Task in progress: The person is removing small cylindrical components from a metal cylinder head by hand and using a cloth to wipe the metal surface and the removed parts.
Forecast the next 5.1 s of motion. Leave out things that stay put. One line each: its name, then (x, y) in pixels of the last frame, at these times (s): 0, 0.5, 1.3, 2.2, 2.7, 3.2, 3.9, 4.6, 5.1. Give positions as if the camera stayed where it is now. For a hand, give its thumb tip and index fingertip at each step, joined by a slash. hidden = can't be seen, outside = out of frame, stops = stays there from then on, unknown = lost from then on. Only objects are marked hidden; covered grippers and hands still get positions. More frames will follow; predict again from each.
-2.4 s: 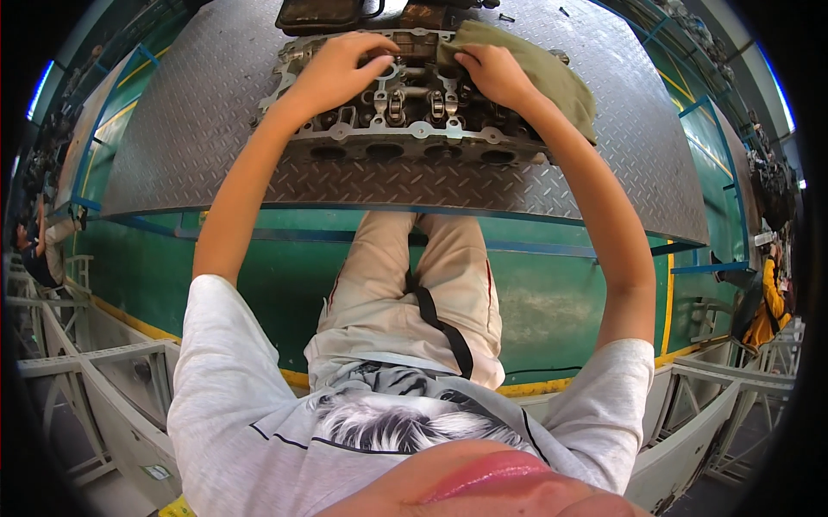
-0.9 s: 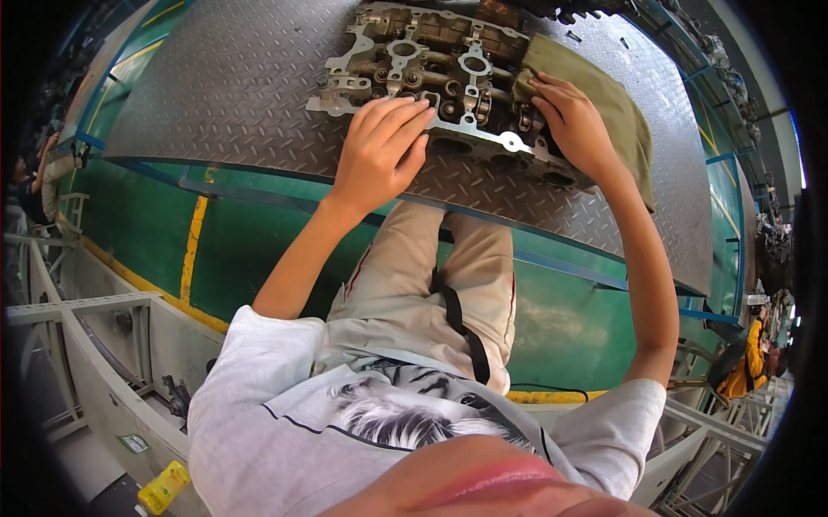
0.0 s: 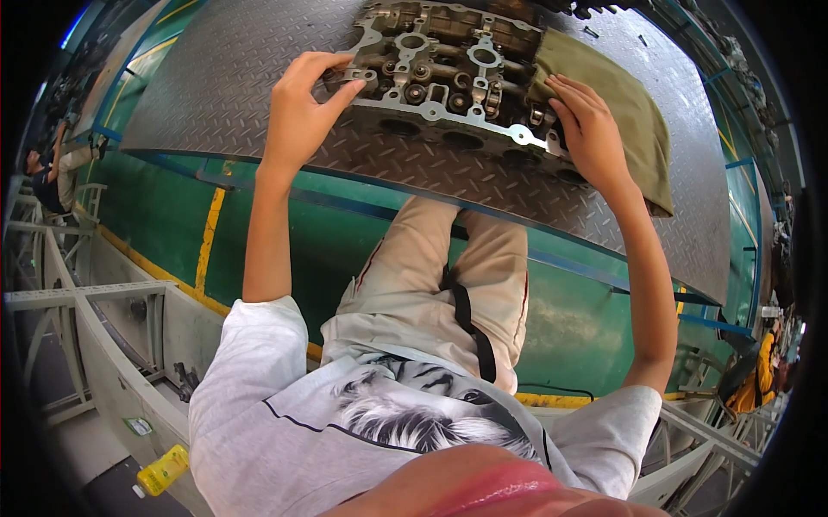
olive green cloth: (613, 109) (612, 106) (601, 97) (673, 108) (691, 138) (554, 72) (501, 70) (525, 71) (519, 63)
left hand: (359, 81)/(353, 61) (362, 64)/(351, 48) (420, 64)/(416, 58) (430, 64)/(417, 61) (427, 62)/(417, 58) (413, 115)/(413, 99) (409, 121)/(414, 102) (406, 120)/(413, 99) (405, 129)/(413, 106)
right hand: (558, 101)/(553, 82) (559, 99)/(554, 81) (594, 126)/(593, 115) (722, 95)/(717, 86) (716, 37)/(712, 35) (461, 21)/(461, 24) (419, 72)/(426, 60) (437, 73)/(438, 61) (450, 50)/(458, 45)

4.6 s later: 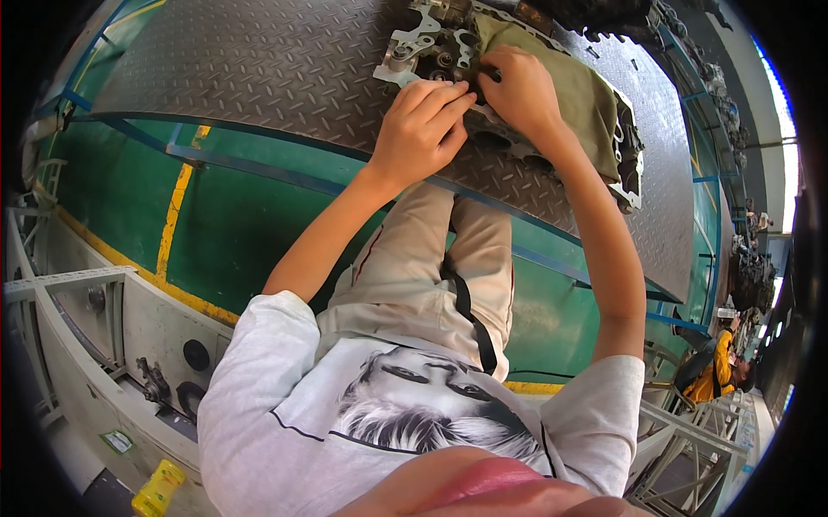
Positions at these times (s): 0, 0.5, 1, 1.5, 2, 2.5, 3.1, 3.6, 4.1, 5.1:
olive green cloth: (564, 90) (566, 85) (561, 78) (563, 87) (584, 60) (535, 60) (528, 58) (558, 96) (684, 80) (552, 53)
left hand: (456, 115)/(472, 96) (453, 122)/(469, 102) (255, 157)/(252, 125) (129, 65)/(124, 54) (436, 32)/(434, 21) (423, 51)/(408, 30) (421, 59)/(414, 37) (423, 59)/(414, 32) (429, 61)/(433, 44) (396, 11)/(389, 12)
right hand: (483, 74)/(483, 62) (507, 58)/(512, 54) (474, 85)/(486, 67) (481, 77)/(483, 66) outside (443, 58)/(446, 46) (448, 52)/(446, 46) (520, 9)/(529, 8) (723, 51)/(728, 40) (457, 10)/(451, 4)

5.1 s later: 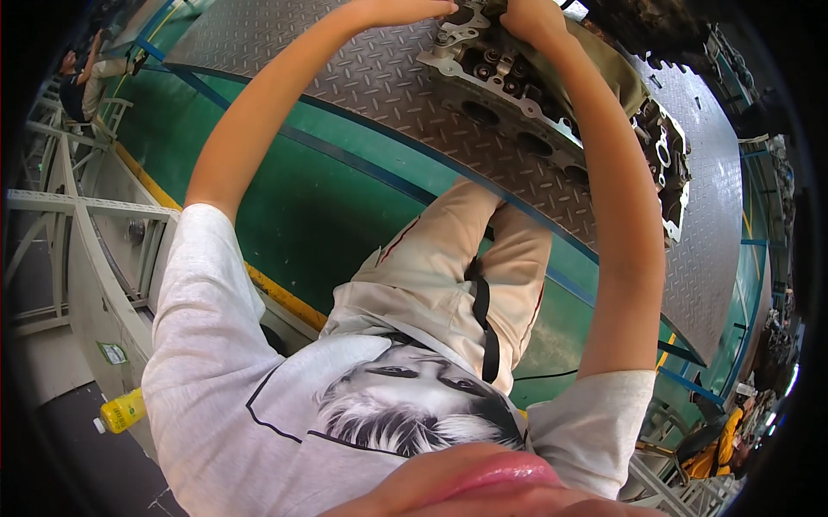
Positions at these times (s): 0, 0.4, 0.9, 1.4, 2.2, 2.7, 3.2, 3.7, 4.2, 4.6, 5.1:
olive green cloth: (605, 67) (623, 96) (732, 238) (678, 136) (664, 129) (664, 133) (660, 131) (663, 129) (664, 127) (665, 131) (664, 137)
left hand: (451, 8)/(446, 8) outside (511, 13)/(505, 6) (494, 10)/(486, 7) (491, 13)/(484, 9) (480, 7)/(496, 8) (486, 16)/(499, 12) (489, 17)/(488, 9) (490, 13)/(503, 17) (532, 26)/(541, 25) (538, 55)/(552, 44)
right hand: (514, 14)/(509, 9) (636, 6)/(646, 3) unknown

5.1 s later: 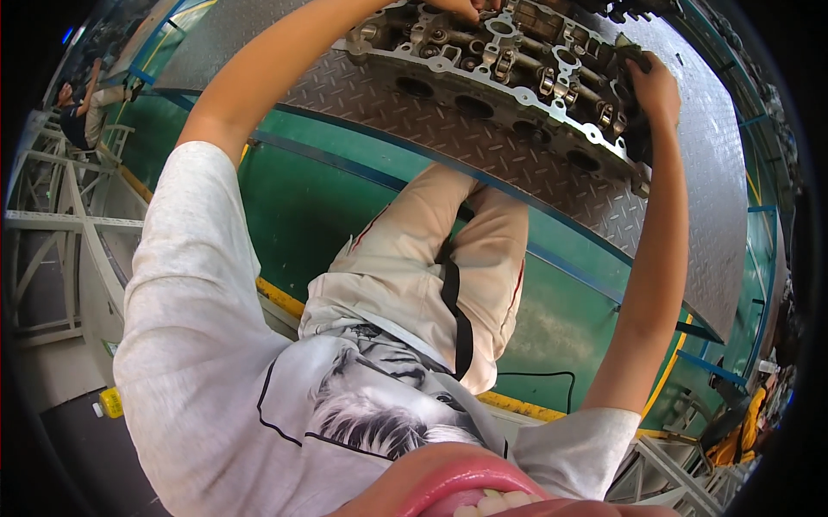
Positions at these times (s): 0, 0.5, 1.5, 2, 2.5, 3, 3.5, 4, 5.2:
olive green cloth: (633, 85) (634, 84) (634, 83) (635, 87) (638, 91) (635, 83) (639, 91) (638, 91) (646, 106)
left hand: (472, 23)/(487, 10) (473, 17)/(492, 8) (534, 35)/(533, 32) (536, 28)/(539, 25) (534, 39)/(530, 27) outside outside outside outside

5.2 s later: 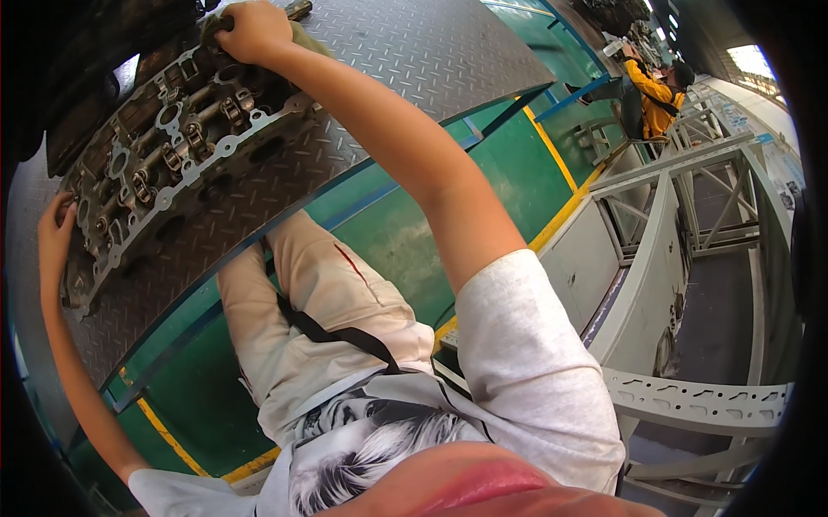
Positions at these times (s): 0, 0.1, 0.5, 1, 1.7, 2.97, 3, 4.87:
olive green cloth: (278, 39) (280, 37) (286, 39) (296, 42) (292, 40) (263, 46) (264, 44) (273, 33)
left hand: (70, 206)/(68, 196) (68, 208)/(67, 199) (69, 211)/(67, 202) (68, 213)/(66, 205) (75, 211)/(71, 201) (93, 200)/(84, 188) (92, 200)/(83, 189) unknown
right hand: (217, 38)/(222, 24) (216, 38)/(221, 25) (215, 40)/(223, 25) (218, 42)/(224, 30) (218, 42)/(227, 28) (247, 21)/(256, 5) (247, 22)/(256, 6) outside

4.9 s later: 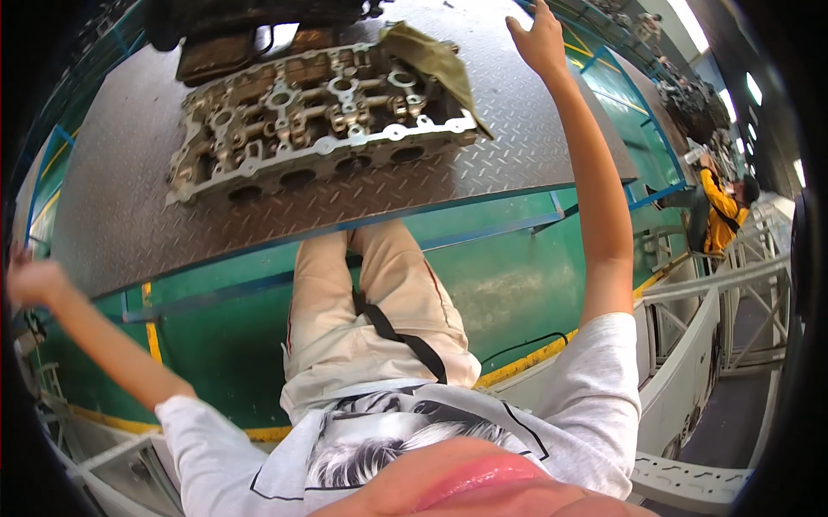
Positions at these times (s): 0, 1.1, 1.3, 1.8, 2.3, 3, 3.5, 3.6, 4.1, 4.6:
olive green cloth: (433, 62) (420, 55) (412, 56) (401, 56) (404, 57) (430, 64) (407, 42) (407, 41) (395, 40) (399, 37)
left hand: (29, 220)/(30, 204) (200, 151)/(189, 142) (200, 155)/(187, 146) (198, 153)/(182, 149) (184, 137)/(180, 144) (187, 163)/(181, 170) (180, 166)/(177, 170) stops
right hand: (508, 20)/outside (405, 57)/(429, 46) (391, 59)/(425, 48) (380, 62)/(418, 50) (379, 62)/(417, 50) (369, 66)/(401, 51) (375, 54)/(402, 48) (377, 53)/(404, 48) (392, 37)/(419, 46) (391, 36)/(422, 42)

